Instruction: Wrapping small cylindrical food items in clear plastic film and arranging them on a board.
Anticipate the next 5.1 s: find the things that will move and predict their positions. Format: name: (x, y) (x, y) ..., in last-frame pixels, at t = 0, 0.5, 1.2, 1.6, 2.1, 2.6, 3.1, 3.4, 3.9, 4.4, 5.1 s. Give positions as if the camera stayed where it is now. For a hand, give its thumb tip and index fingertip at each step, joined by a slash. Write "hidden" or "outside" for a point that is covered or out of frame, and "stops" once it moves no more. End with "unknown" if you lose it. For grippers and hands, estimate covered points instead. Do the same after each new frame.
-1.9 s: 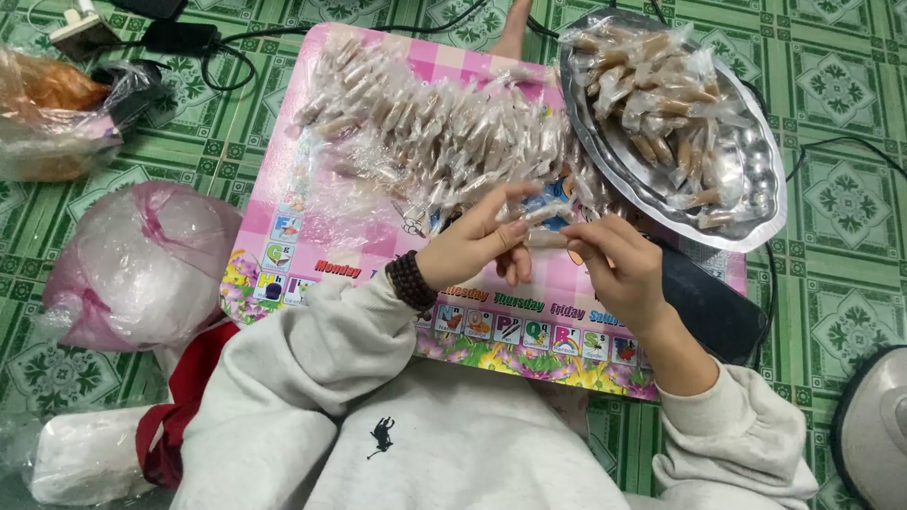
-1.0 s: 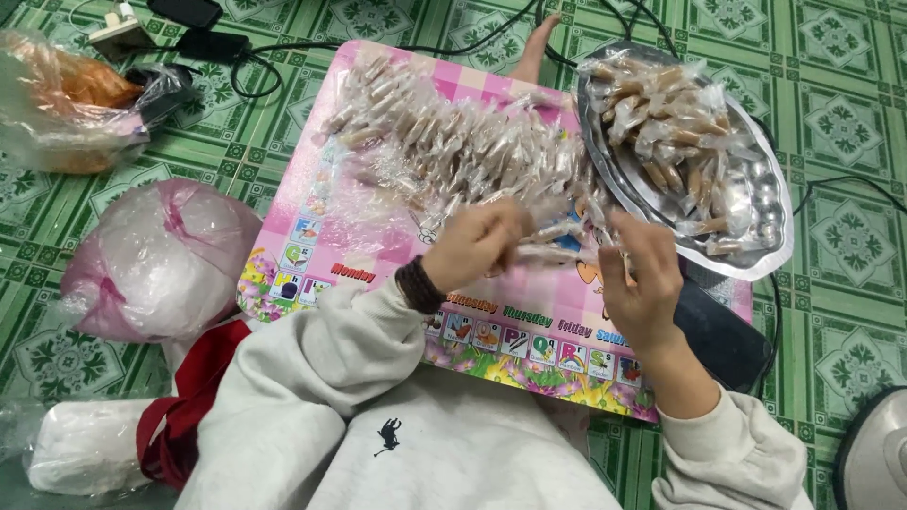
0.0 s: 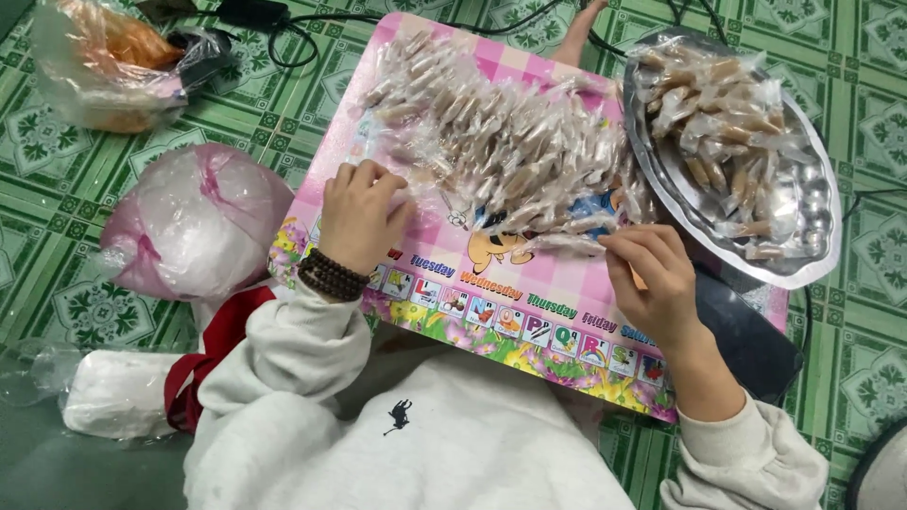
film-wrapped brown food roll: (768, 252) (768, 252) (768, 252) (768, 252) (721, 235) (671, 218) (613, 214) (608, 226) (607, 230) (605, 263) (606, 279)
clear plastic film sheet: hidden (420, 196) (563, 257) (591, 287) (585, 284) (594, 285) (594, 285) (594, 285) (594, 285) (598, 286) (603, 287)
left hand: (406, 205)/(403, 186) (420, 191)/(416, 187) (544, 236)/(539, 196) (573, 298)/(582, 300) (569, 309)/(578, 298) (612, 243)/(623, 224) (601, 221)/(613, 206) (591, 220)/(605, 215) (594, 221)/(599, 214) (602, 243)/(608, 249) (602, 291)/(612, 273)
right hand: (608, 246)/(598, 237) (609, 248)/(598, 239) (603, 267)/(613, 269) (634, 281)/(630, 264) (760, 238)/(763, 240) (690, 216)/(689, 210) (635, 222)/(646, 194) (620, 235)/(632, 212) (621, 234)/(626, 226) (604, 273)/(612, 203) (619, 297)/(617, 280)

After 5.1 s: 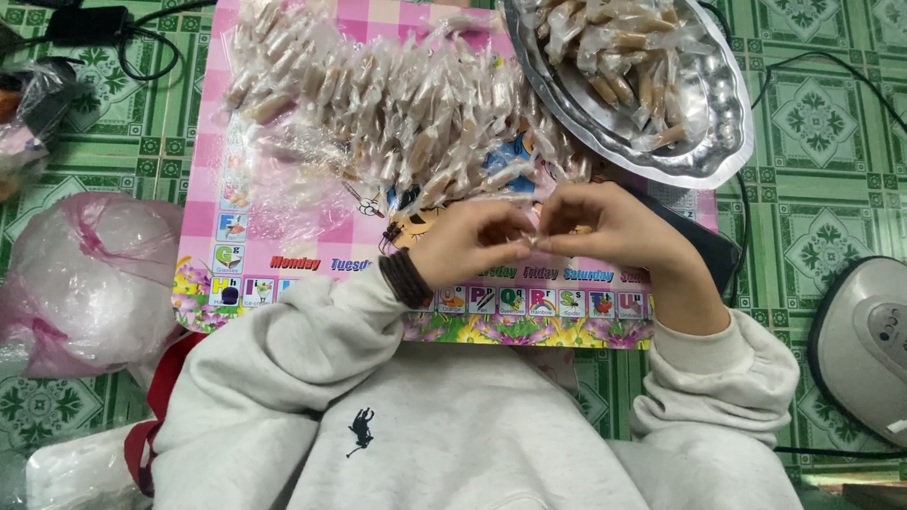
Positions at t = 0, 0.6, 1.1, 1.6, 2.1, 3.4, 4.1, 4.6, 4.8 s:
film-wrapped brown food roll: (530, 237) (537, 237) (529, 245) (527, 240) (530, 241) (524, 239) (521, 222) (518, 204) (519, 206)
clear plastic film sheet: (527, 246) (532, 249) (529, 250) (528, 244) (530, 242) (524, 239) (521, 222) (518, 204) (519, 206)
left hand: (528, 250)/(534, 229) (529, 249)/(528, 239) (523, 288)/(525, 251) (521, 248)/(525, 234) (517, 259)/(512, 244) (519, 236)/(507, 230) (512, 224)/(503, 220) (509, 215)/(499, 217) (519, 216)/(502, 223)
right hand: (546, 252)/(540, 236) (544, 254)/(541, 242) (543, 253)/(546, 251) (543, 255)/(546, 252) (546, 247)/(540, 233) (535, 249)/(538, 242) (532, 231)/(531, 226) (527, 227)/(528, 219) (540, 218)/(531, 221)

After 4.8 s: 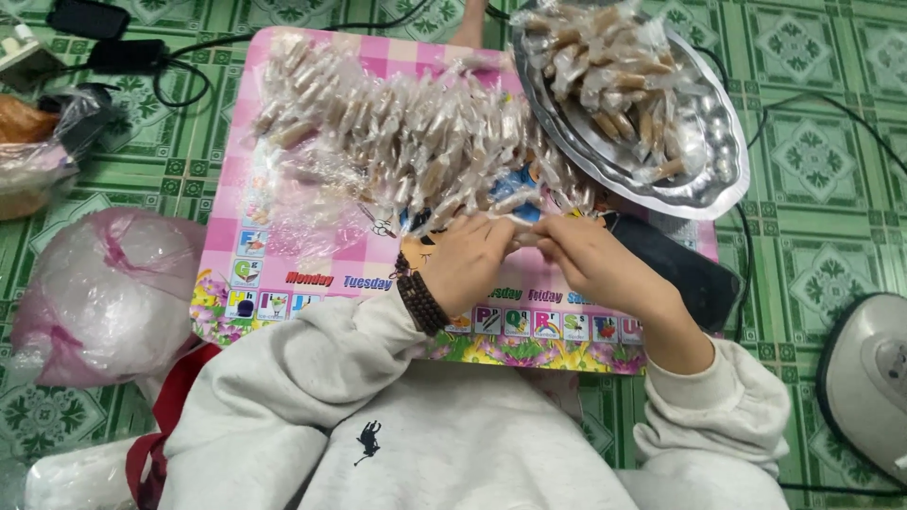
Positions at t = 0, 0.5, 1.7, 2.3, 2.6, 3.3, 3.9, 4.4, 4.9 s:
left hand: (521, 238)/(505, 245) (494, 220)/(512, 196) (512, 249)/(535, 223) (513, 250)/(526, 229) (499, 223)/(495, 240) (509, 228)/(517, 220) (497, 216)/(498, 241) (512, 234)/(516, 216) (506, 223)/(525, 204)
right hand: (542, 241)/(534, 244) (537, 247)/(521, 220) (551, 222)/(556, 262) (550, 225)/(529, 253) (522, 238)/(506, 218) (534, 224)/(520, 211) (522, 234)/(508, 212) (539, 213)/(526, 239) (536, 212)/(531, 218)

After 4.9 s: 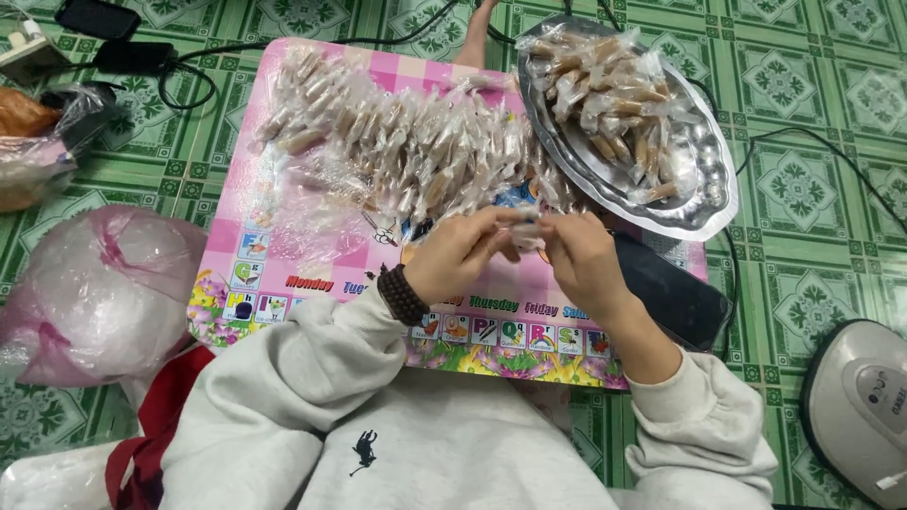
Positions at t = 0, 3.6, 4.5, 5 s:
film-wrapped brown food roll: (526, 232) (506, 212) stops
clear plastic film sheet: (526, 232) (506, 212) stops
right hand: (541, 227)/(535, 232) (533, 231)/(529, 220) (536, 214)/(534, 203) (533, 186)/(529, 177)

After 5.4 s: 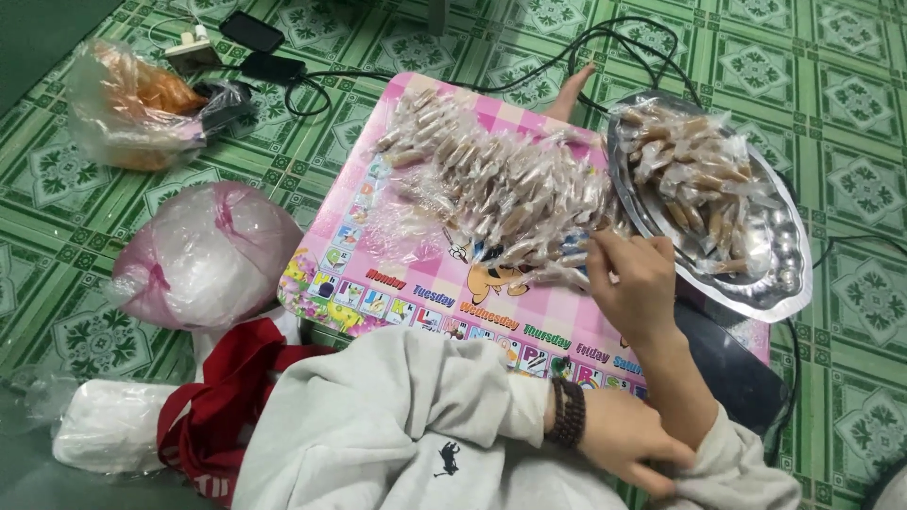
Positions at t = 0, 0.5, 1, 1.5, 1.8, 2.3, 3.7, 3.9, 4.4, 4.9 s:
film-wrapped brown food roll: hidden hidden hidden hidden (723, 236) (742, 220) (589, 264) (588, 264) (595, 266) (589, 270)
clear plastic film sheet: hidden hidden hidden (413, 207) (411, 179) (524, 285) hidden hidden hidden hidden
left hand: (664, 481)/(677, 466) (404, 209)/(391, 184) (423, 206)/(420, 197) (409, 200)/(408, 190) (416, 188)/(411, 175) (531, 338)/(541, 321) (587, 277)/(599, 250) (583, 274)/(593, 251) (583, 272)/(590, 256) (582, 279)/(584, 266)
right hand: (598, 243)/(593, 237) (617, 246)/(615, 242) (609, 252)/(605, 246) (712, 241)/(745, 224) (718, 247)/(730, 231) (727, 227)/(749, 229) (595, 280)/(602, 258) (596, 278)/(602, 254) (596, 282)/(607, 250) (603, 283)/(610, 240)

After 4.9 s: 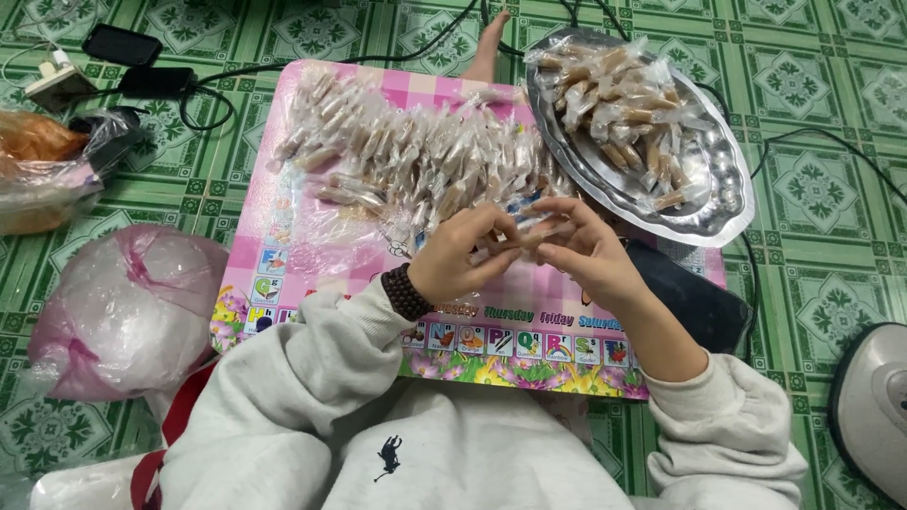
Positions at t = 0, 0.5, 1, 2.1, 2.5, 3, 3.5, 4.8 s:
left hand: (519, 252)/(517, 239) (519, 245)/(521, 229) (518, 251)/(521, 212) (513, 232)/(512, 225) (505, 219)/(509, 236) (517, 238)/(520, 230) (518, 240)/(517, 249) (521, 227)/(521, 227)
right hand: (542, 251)/(540, 203) (539, 248)/(546, 197) (542, 240)/(543, 219) (546, 234)/(537, 232) (536, 246)/(536, 218) (543, 234)/(538, 228) (550, 256)/(555, 182) (551, 237)/(565, 187)

